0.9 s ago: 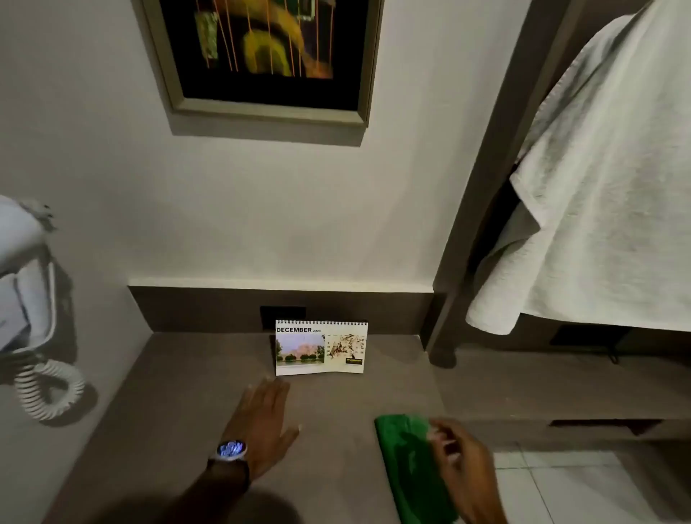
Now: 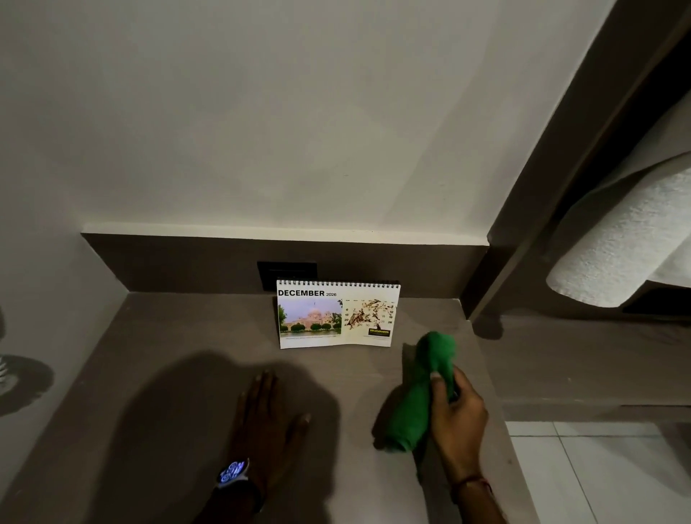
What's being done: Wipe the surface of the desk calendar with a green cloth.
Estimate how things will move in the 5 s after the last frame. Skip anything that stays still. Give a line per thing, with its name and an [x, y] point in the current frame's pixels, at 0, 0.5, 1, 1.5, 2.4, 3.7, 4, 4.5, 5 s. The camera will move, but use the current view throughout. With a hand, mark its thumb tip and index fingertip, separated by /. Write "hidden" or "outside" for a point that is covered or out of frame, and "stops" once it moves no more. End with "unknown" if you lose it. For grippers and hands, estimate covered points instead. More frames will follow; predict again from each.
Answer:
white spiral desk calendar: [337, 314] [337, 314] [337, 314] [336, 308] stops
green cloth: [419, 394] [375, 385] [382, 356] [349, 342] [351, 321] [375, 314] [354, 335] [365, 329] [390, 382]
left hand: [307, 415]/[275, 375] [306, 397]/[278, 357] [278, 330]/[256, 310] [291, 312]/[292, 299] [286, 308]/[288, 292] stops
right hand: [435, 377]/[434, 361] [381, 373]/[381, 353] [392, 349]/[405, 321] [348, 338]/[357, 315] [352, 317]/[355, 298] [381, 303]/[381, 286] [359, 322]/[354, 308] [372, 314]/[369, 299] [392, 355]/[389, 342]

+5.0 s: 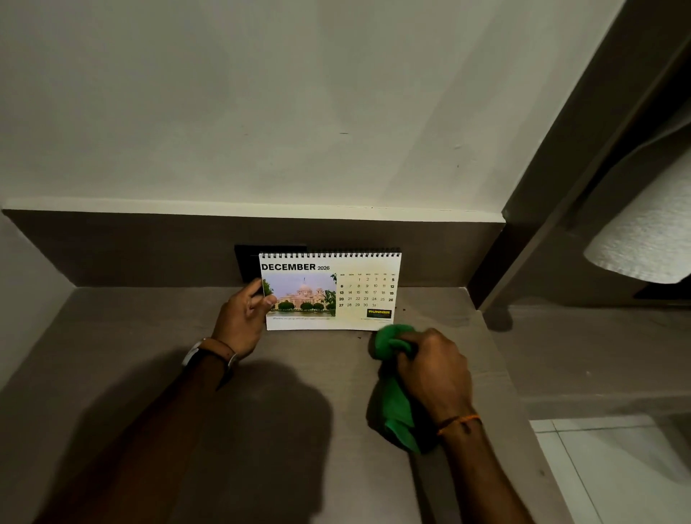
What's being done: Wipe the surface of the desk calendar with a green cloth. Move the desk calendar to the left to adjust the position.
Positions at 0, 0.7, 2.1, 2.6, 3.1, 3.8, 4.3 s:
white spiral desk calendar: [329, 292] [330, 300] [236, 332] [132, 346] [139, 341] [137, 343] [131, 345]
green cloth: [396, 384] [441, 411] stops
left hand: [272, 298]/[271, 280] [270, 308]/[270, 292] [164, 336]/[157, 332] [40, 357]/[50, 355] [48, 369]/[43, 351] [42, 366]/[25, 351] [80, 417]/[58, 420]
right hand: [399, 352]/[395, 337] [382, 307]/[393, 295] [296, 299]/[303, 290] [207, 279]/[209, 289] [211, 300]/[217, 287] [215, 319]/[226, 298] [282, 338]/[299, 304]

